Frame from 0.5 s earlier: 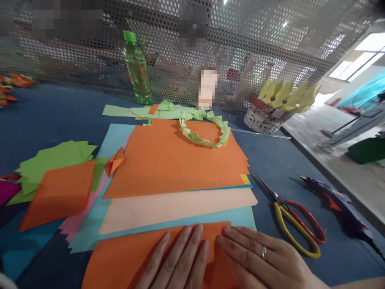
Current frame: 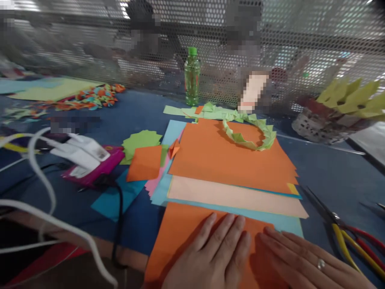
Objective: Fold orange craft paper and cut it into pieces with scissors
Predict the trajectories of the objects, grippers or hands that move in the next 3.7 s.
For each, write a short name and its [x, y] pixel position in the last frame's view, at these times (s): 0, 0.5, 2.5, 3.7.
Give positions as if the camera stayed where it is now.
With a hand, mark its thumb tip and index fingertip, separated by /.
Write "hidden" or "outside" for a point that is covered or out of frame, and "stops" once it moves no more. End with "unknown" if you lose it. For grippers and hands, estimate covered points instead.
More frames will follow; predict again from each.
large orange paper sheet: [208, 257] [202, 262] [203, 254] [218, 254]
small orange paper square: [259, 245] hidden [240, 241] hidden
left hand: [231, 256]/[247, 236] [235, 266]/[248, 236] [187, 275]/[178, 216] [237, 287]/[234, 226]
right hand: [294, 276]/[268, 257] [258, 282]/[246, 236] [259, 270]/[246, 233] [272, 265]/[262, 227]

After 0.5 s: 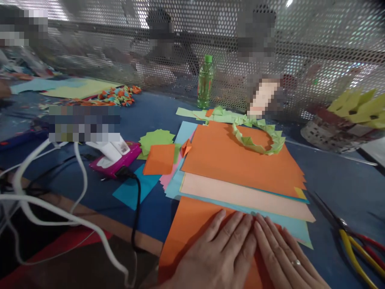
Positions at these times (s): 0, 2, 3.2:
large orange paper sheet: [211, 253] [212, 245] [226, 248]
left hand: [242, 259]/[255, 233] [197, 264]/[190, 209] [243, 280]/[241, 223]
right hand: [263, 277]/[253, 233] [264, 266]/[253, 229] [277, 263]/[268, 226]

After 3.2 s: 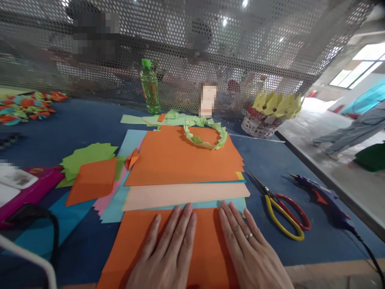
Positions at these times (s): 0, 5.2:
large orange paper sheet: [180, 253] [147, 170]
left hand: [200, 277]/[194, 221] [201, 170]/[191, 154]

